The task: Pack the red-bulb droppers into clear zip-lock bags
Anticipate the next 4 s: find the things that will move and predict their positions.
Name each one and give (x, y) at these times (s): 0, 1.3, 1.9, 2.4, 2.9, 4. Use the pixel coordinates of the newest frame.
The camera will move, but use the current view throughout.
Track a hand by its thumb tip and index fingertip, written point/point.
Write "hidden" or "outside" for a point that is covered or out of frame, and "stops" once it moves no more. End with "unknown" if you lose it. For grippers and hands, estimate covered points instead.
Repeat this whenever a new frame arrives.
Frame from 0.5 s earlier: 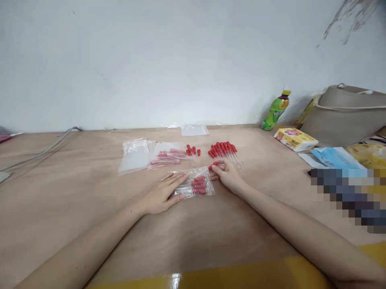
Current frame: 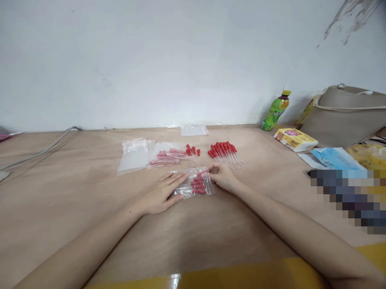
clear zip-lock bag of droppers: (193, 182) (194, 186) (192, 146) (183, 151) stops
right hand: (201, 175)/(206, 174) (199, 177)/(203, 182) (208, 144)/(208, 141) (194, 159)/(197, 159) (200, 158)/(201, 155) (222, 159)/(222, 162)

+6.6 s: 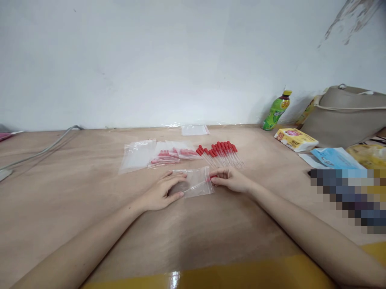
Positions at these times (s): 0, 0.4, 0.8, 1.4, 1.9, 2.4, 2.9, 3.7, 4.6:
red-bulb dropper: hidden hidden hidden hidden hidden hidden (210, 156) (221, 147) (214, 175)
left hand: (184, 193)/(190, 181) (186, 193)/(191, 180) (186, 192)/(191, 180) (185, 195)/(192, 182) (185, 193)/(191, 181) (185, 192)/(192, 181) (183, 190)/(186, 189) (183, 192)/(192, 186) (184, 192)/(191, 179)
right hand: (211, 182)/(209, 178) (210, 177)/(213, 177) (208, 181)/(211, 182) (210, 181)/(211, 180) (213, 175)/(217, 178) (212, 176)/(216, 175) (218, 162)/(218, 164) (219, 148)/(221, 151) (222, 174)/(222, 172)

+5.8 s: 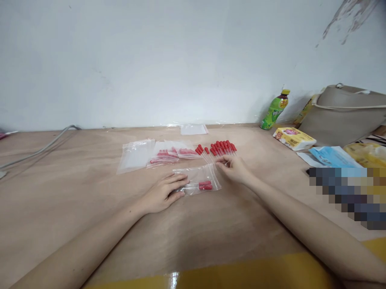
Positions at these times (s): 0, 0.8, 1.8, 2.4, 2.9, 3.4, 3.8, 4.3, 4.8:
red-bulb dropper: (210, 155) (225, 157) (214, 174) (197, 179) stops
red-bulb dropper: hidden (204, 153) (204, 153) (204, 153) (204, 152) (223, 153) (226, 161) (220, 167) (207, 174)
right hand: (217, 165)/(214, 165) (225, 153)/(230, 138) (223, 175)/(220, 173) (216, 172)/(212, 172) (203, 155)/(203, 151) (219, 154)/(225, 136) (224, 161)/(234, 154) (222, 163)/(229, 161) (215, 174)/(215, 172)

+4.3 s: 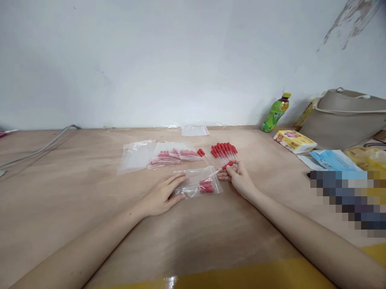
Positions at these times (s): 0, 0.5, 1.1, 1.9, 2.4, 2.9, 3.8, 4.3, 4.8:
clear zip-lock bag: (198, 182) (198, 182) (198, 182) (198, 184) (198, 183) (199, 184) (199, 185) (205, 180) (185, 184)
red-bulb dropper: (199, 191) (199, 191) (199, 191) (199, 191) (199, 191) (199, 191) (199, 191) (205, 190) (179, 191)
red-bulb dropper: (199, 187) (199, 187) (199, 187) (199, 187) (199, 187) (199, 187) (199, 187) (205, 185) (182, 188)
red-bulb dropper: (198, 183) (198, 183) (198, 183) (198, 183) (198, 183) (198, 183) (198, 183) (205, 181) (184, 184)
red-bulb dropper: (221, 169) (208, 176) (199, 180) (198, 182) (198, 182) (198, 182) (198, 182) (204, 177) (186, 181)
red-bulb dropper: (205, 156) (205, 156) (205, 156) (207, 155) (232, 156) (215, 171) (198, 179) (203, 173) (190, 177)
left hand: (184, 194)/(189, 178) (184, 195)/(190, 177) (185, 195)/(191, 178) (184, 196)/(191, 182) (184, 197)/(190, 182) (184, 198)/(191, 180) (184, 200)/(193, 185) (182, 191)/(186, 173) (178, 176)/(180, 175)
right hand: (224, 165)/(230, 163) (216, 176)/(216, 174) (209, 173)/(211, 177) (208, 156)/(207, 153) (229, 155)/(236, 142) (221, 170)/(220, 170) (214, 171)/(215, 173) (215, 171)/(210, 172) (202, 189)/(200, 188)

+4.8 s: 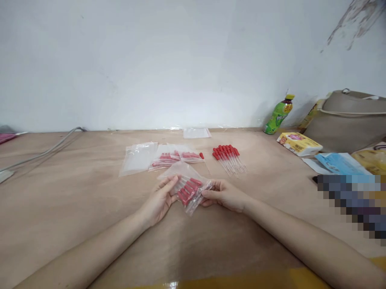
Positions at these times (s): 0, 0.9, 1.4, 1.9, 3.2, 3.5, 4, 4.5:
clear zip-lock bag: (186, 186) (150, 155) stops
clear zip-lock bag: hidden hidden hidden (186, 204) (199, 194) (198, 192) (200, 190) (201, 189)
red-bulb dropper: (204, 161) (204, 161) (204, 161) (215, 161) (207, 191) (201, 191) (202, 192) (205, 190)
left hand: (179, 179)/(181, 177) (142, 154)/(138, 149) unknown
right hand: (203, 192)/(201, 191) (214, 176)/(218, 178) (207, 165)/(208, 161) (212, 165)/(210, 159) (214, 192)/(217, 190) (209, 189)/(211, 191) (211, 191)/(213, 190) (214, 188)/(216, 195)

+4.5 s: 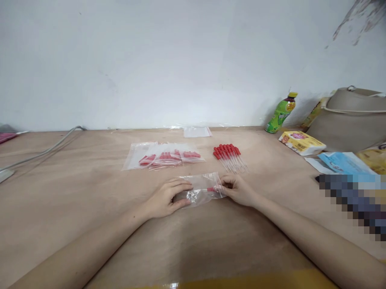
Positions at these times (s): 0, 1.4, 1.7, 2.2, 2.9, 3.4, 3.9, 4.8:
red-bulb dropper: (206, 190) (202, 197) stops
red-bulb dropper: hidden (225, 151) (225, 150) (235, 171) (226, 178) (210, 185) (201, 194) (202, 194)
right hand: (215, 188)/(217, 195) (222, 152)/(224, 153) (223, 148)/(226, 150) (235, 162)/(241, 153) (232, 178)/(230, 176) (218, 185)/(217, 183) (216, 192)/(218, 196) (223, 144)/(224, 145)

